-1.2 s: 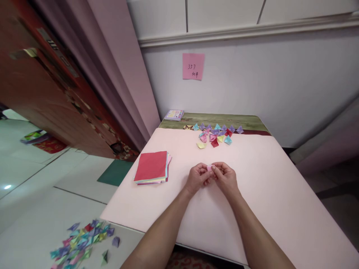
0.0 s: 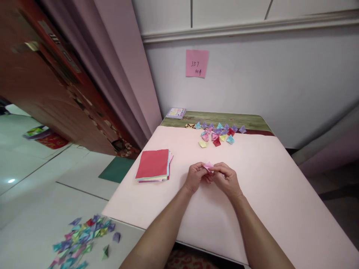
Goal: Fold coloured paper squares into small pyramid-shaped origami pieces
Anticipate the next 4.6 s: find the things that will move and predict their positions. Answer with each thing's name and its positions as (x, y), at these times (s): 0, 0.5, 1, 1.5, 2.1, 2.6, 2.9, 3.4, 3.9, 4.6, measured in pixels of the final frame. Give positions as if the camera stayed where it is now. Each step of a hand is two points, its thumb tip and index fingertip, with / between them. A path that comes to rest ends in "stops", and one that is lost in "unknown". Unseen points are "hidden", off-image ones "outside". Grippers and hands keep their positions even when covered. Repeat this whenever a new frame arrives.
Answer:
left hand: (211, 170)/(210, 170) (211, 168)/(212, 169) (213, 170)/(213, 171) (213, 168)/(209, 168) (210, 167)/(208, 171) (195, 162)/(197, 160) (202, 168)/(204, 168) (202, 168)/(203, 169) (201, 170)/(208, 170) (201, 168)/(206, 165)
right hand: (216, 172)/(209, 170) (213, 170)/(212, 164) (214, 169)/(211, 165) (213, 168)/(211, 167) (212, 171)/(210, 171) (222, 165)/(221, 163) (211, 171)/(208, 165) (214, 169)/(211, 168) (216, 171)/(211, 169) (212, 172)/(210, 172)

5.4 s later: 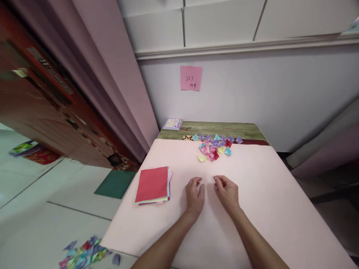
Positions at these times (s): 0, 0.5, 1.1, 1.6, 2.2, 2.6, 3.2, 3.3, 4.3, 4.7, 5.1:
red paper square: (153, 184) (153, 184) (157, 184) (152, 184) (152, 185) (166, 175) (205, 201) (207, 196) (217, 200) (217, 202) (215, 195)
left hand: (202, 187)/(203, 181) (172, 185)/(162, 180) (169, 188)/(162, 187) (162, 190)/(165, 193) (157, 188)/(157, 187) (168, 194)/(173, 192) (202, 226)/(210, 227) (198, 222)/(211, 221) (197, 200)/(204, 189) (198, 201)/(200, 191) (199, 202)/(201, 196)
right hand: (216, 178)/(214, 180) (217, 194)/(216, 194) (217, 195)/(216, 195) (216, 195)/(215, 195) (216, 196)/(215, 195) (215, 191)/(204, 190) (214, 196)/(208, 190) (216, 198)/(213, 186) (238, 203)/(226, 191) (236, 210)/(227, 193) (239, 205)/(231, 184)

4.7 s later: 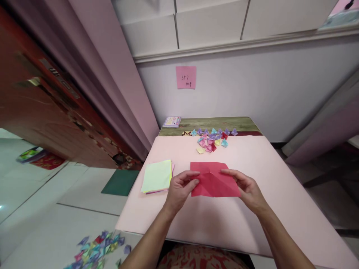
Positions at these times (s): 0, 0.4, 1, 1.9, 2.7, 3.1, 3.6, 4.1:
red paper square: (213, 180) (211, 174) (215, 167) (205, 175) (206, 172) (208, 173) (209, 176) (211, 175)
left hand: (197, 179)/(198, 172) (198, 180)/(199, 175) (193, 174)/(190, 171) (206, 174)/(202, 168) (209, 174)/(206, 169) (209, 176)/(208, 175) (208, 178)/(207, 178) (210, 179)/(208, 179)
right hand: (228, 184)/(221, 173) (231, 180)/(225, 165) (229, 174)/(225, 171) (218, 186)/(214, 183) (216, 177)/(216, 176) (214, 179)/(215, 182) (218, 172)/(216, 168) (213, 178)/(213, 167)

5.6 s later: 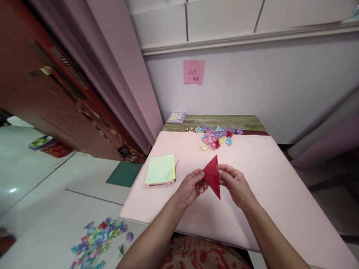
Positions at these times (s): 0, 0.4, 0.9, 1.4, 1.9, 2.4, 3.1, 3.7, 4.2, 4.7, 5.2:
red paper square: (213, 176) (215, 182) (212, 183) (214, 188) (210, 173) (208, 174) (211, 175) stops
left hand: (206, 173)/(207, 176) (210, 176)/(210, 181) (205, 172)/(208, 181) (208, 183)/(207, 179) (206, 173)/(202, 171) (209, 173)/(208, 172) (214, 176)/(210, 173) (215, 175)/(212, 172) (213, 173)/(209, 171) (210, 171)/(212, 172) (208, 171)/(211, 173)
right hand: (218, 170)/(214, 169) (214, 182)/(210, 178) (219, 179)/(215, 182) (218, 182)/(209, 177) (214, 172)/(214, 172) (215, 172)/(215, 174) (215, 174)/(215, 165) (217, 173)/(218, 163) (217, 175)/(218, 171) (218, 178)/(216, 175) (223, 179)/(218, 178)

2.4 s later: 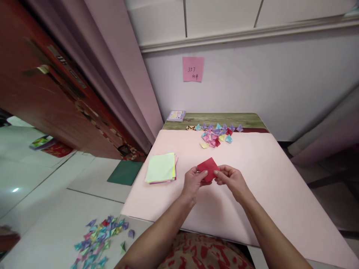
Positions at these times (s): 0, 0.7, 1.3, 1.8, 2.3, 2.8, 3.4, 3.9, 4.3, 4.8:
red paper square: (208, 171) (211, 172) (212, 171) (211, 170) (211, 170) (211, 170) (212, 171) (216, 170) (216, 171) (209, 169)
left hand: (209, 170)/(208, 169) (214, 173)/(210, 170) (215, 172)/(211, 169) (213, 170)/(209, 168) (210, 168)/(211, 170) (208, 169)/(211, 170) (214, 172)/(212, 171) (209, 174)/(214, 166) (214, 175)/(215, 170) (214, 172)/(212, 171)
right hand: (215, 169)/(215, 171) (215, 171)/(215, 162) (217, 171)/(218, 160) (217, 172)/(217, 169) (218, 175)/(215, 172) (223, 176)/(217, 175) (217, 177)/(217, 172) (218, 176)/(220, 167) (220, 175)/(218, 169) (214, 173)/(214, 172)

